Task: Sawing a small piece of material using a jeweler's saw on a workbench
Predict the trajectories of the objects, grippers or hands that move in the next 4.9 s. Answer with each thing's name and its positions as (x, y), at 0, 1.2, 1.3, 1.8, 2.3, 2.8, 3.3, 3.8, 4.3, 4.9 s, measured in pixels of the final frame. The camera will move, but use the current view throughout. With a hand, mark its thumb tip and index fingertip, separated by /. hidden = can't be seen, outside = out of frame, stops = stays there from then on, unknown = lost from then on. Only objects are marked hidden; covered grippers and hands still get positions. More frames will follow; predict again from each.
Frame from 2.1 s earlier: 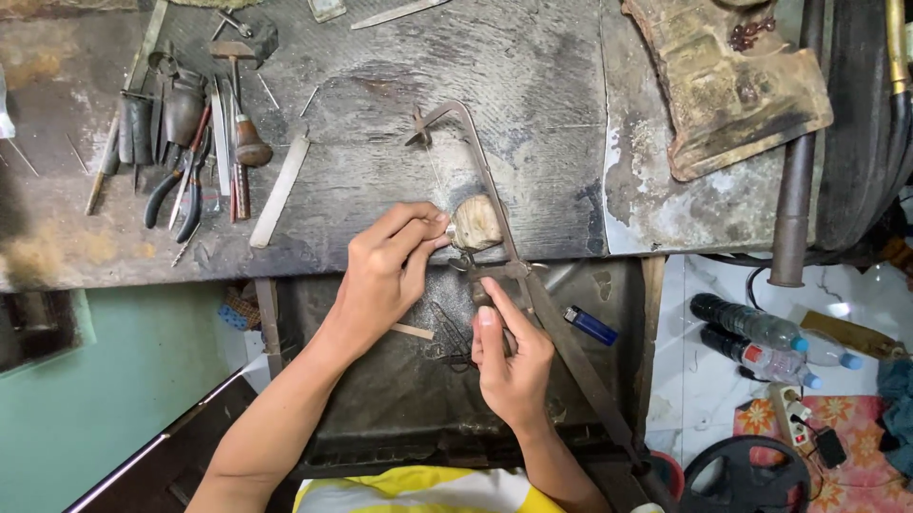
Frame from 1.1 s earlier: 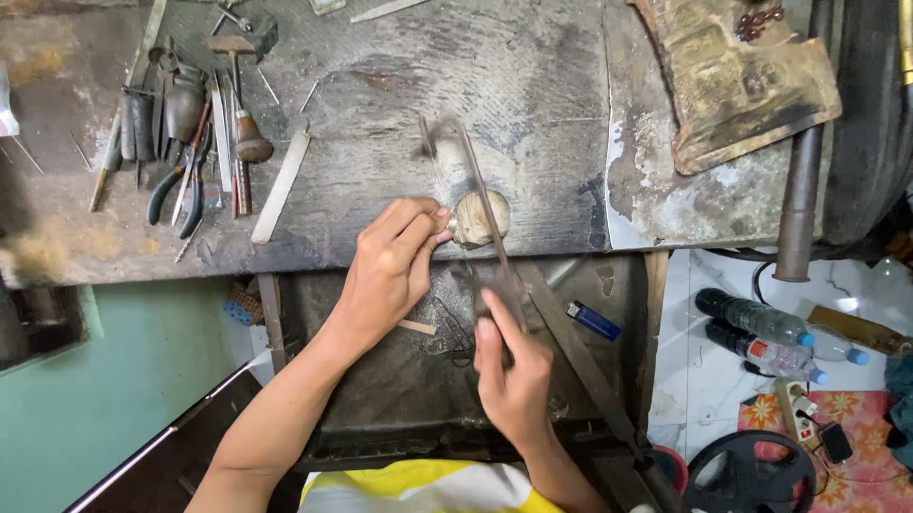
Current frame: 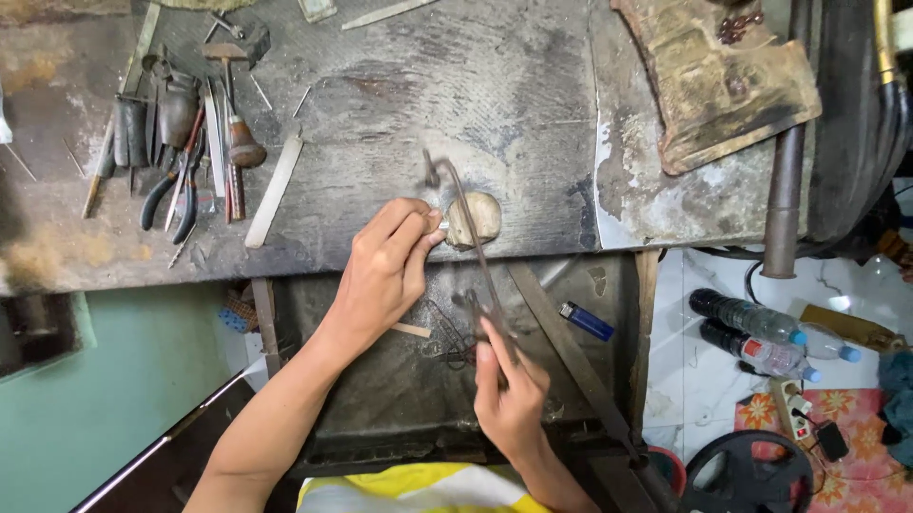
jeweler's saw: (484, 264) (476, 228) (476, 228) (497, 227) (502, 215) (511, 229) (509, 230) (503, 256) (491, 236) (487, 271)
right hand: (484, 349)/(484, 323) (469, 319)/(470, 293) (469, 322)/(471, 294) (477, 328)/(474, 296) (474, 317)/(470, 285) (475, 330)/(471, 296) (474, 328)/(473, 296) (472, 353)/(473, 320) (465, 328)/(472, 299) (469, 357)/(474, 333)

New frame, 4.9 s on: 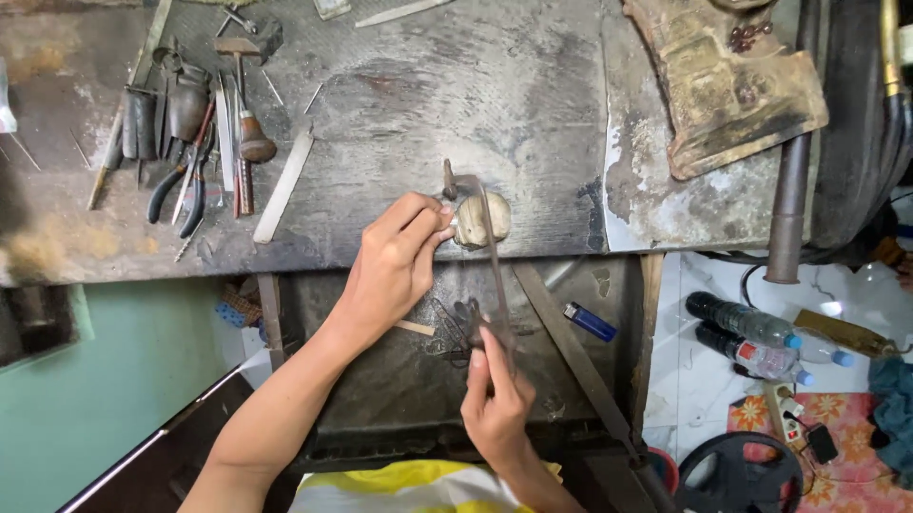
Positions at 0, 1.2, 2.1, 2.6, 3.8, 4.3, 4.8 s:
jeweler's saw: (496, 271) (482, 216) (493, 265) (514, 239) (497, 230) (490, 237) (472, 234)
left hand: (447, 221)/(438, 235) (447, 221)/(442, 234) (448, 222)/(442, 232) (447, 225)/(449, 206) (450, 219)/(443, 216) stops
right hand: (477, 356)/(482, 332) (476, 317)/(482, 285) (489, 364)/(494, 334) (498, 343)/(504, 315) (496, 323)/(499, 296) (495, 323)/(496, 298) (485, 317)/(487, 305)

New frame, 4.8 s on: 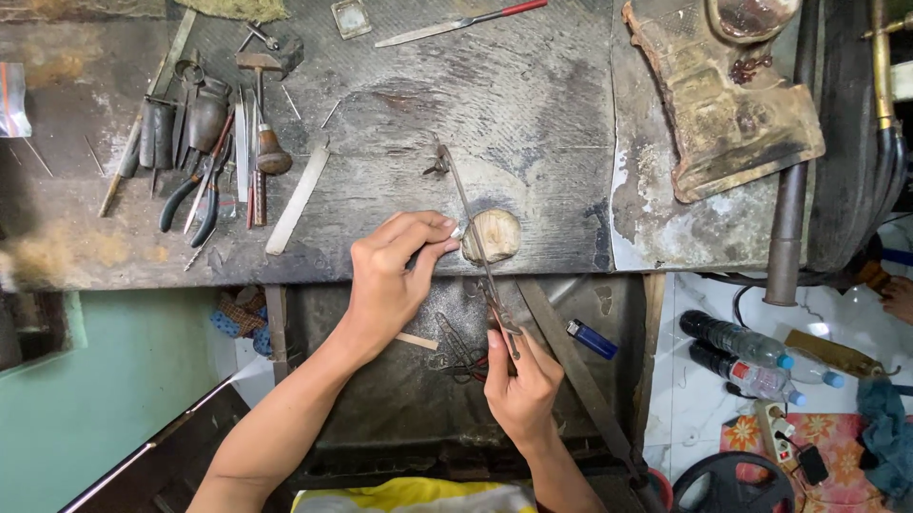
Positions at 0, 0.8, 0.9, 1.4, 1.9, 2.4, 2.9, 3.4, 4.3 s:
jeweler's saw: (481, 252) (478, 272) (477, 272) (468, 247) (471, 261) (483, 285) (466, 245) (483, 265) (475, 252)
left hand: (452, 239)/(450, 231) (453, 238)/(451, 239) (454, 238)/(447, 243) (451, 236)/(448, 240) (450, 236)/(443, 248) (450, 236)/(442, 249) (451, 236)/(444, 251) (450, 237)/(452, 239) (453, 236)/(454, 232)
right hand: (492, 335)/(494, 322) (500, 357)/(500, 343) (499, 353)/(498, 346) (487, 324)/(490, 305) (493, 343)/(495, 309) (504, 362)/(505, 352) (490, 325)/(492, 296) (507, 351)/(509, 319) (494, 333)/(497, 307)

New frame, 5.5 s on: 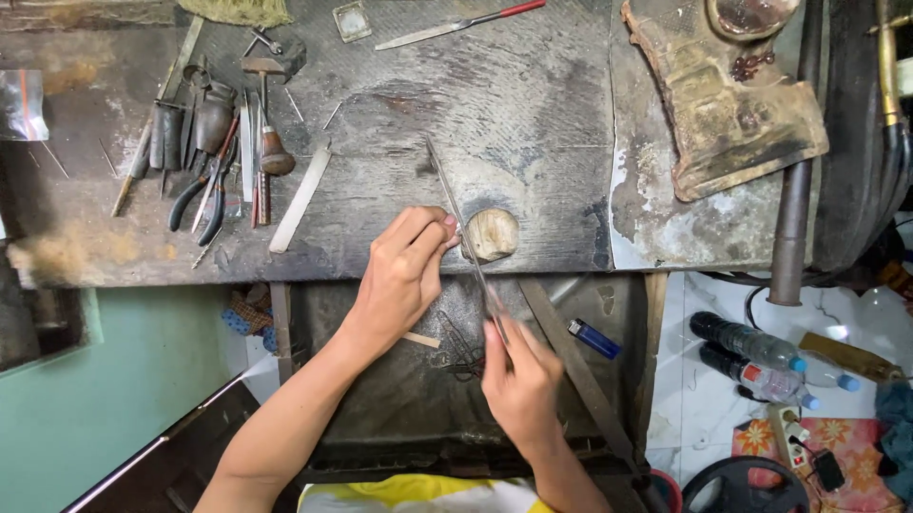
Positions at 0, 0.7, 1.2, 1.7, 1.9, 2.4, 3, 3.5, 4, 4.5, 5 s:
jeweler's saw: (469, 248) (479, 265) (469, 240) (486, 257) (481, 259) (467, 256) (463, 248) (479, 279) (462, 239) (470, 260) (473, 255)
right hand: (487, 328)/(490, 307) (496, 343)/(497, 326) (488, 326)/(484, 302) (502, 351)/(501, 334) (499, 344)/(499, 329) (489, 332)/(491, 306) (485, 327)/(487, 293) (502, 361)/(503, 335) (482, 315)/(487, 291) (491, 344)/(496, 309) (494, 341)/(498, 309)

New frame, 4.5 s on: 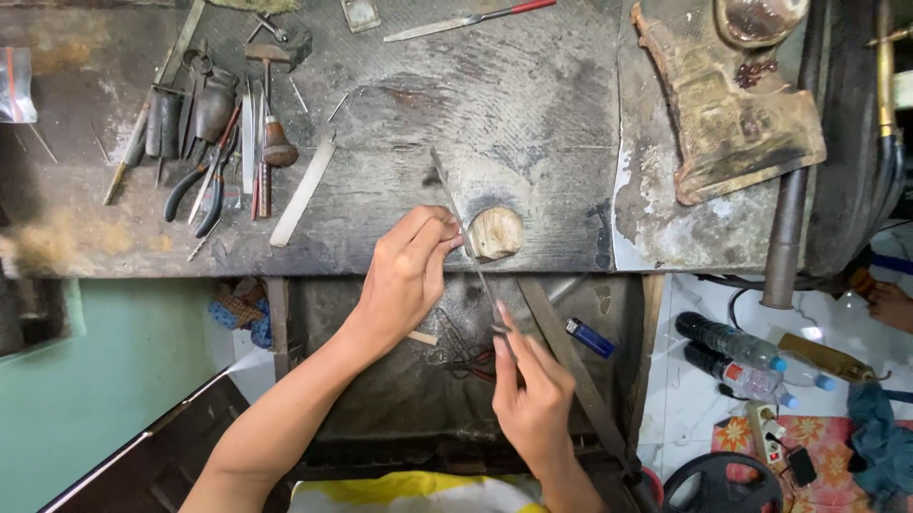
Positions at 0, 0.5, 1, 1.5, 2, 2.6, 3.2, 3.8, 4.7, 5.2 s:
jeweler's saw: (475, 259) (478, 254) (475, 247) (486, 239) (491, 243) (486, 244) (489, 244) (503, 272) (494, 245) (506, 273)
right hand: (495, 344)/(501, 309) (497, 340)/(502, 308) (493, 331)/(499, 302) (488, 328)/(489, 304) (488, 334)/(491, 309) (487, 339)/(488, 310) (489, 335)/(493, 306) (501, 372)/(501, 340) (492, 340)/(494, 308) (507, 368)/(507, 339)

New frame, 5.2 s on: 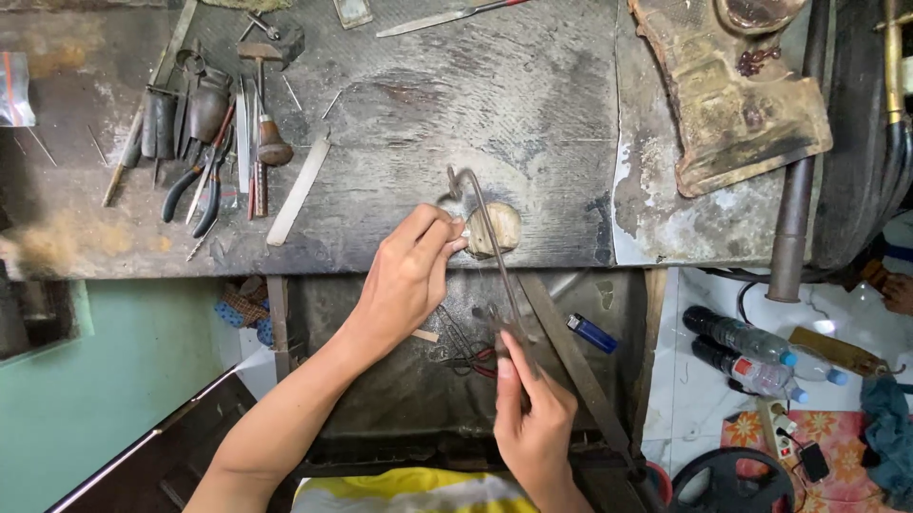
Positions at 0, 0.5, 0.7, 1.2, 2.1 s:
jeweler's saw: (504, 271) (488, 230) (500, 273) (496, 246) (507, 274)
right hand: (505, 366)/(504, 337) (491, 328)/(491, 297) (504, 369)/(503, 339) (496, 341)/(497, 309) (509, 369)/(508, 339)

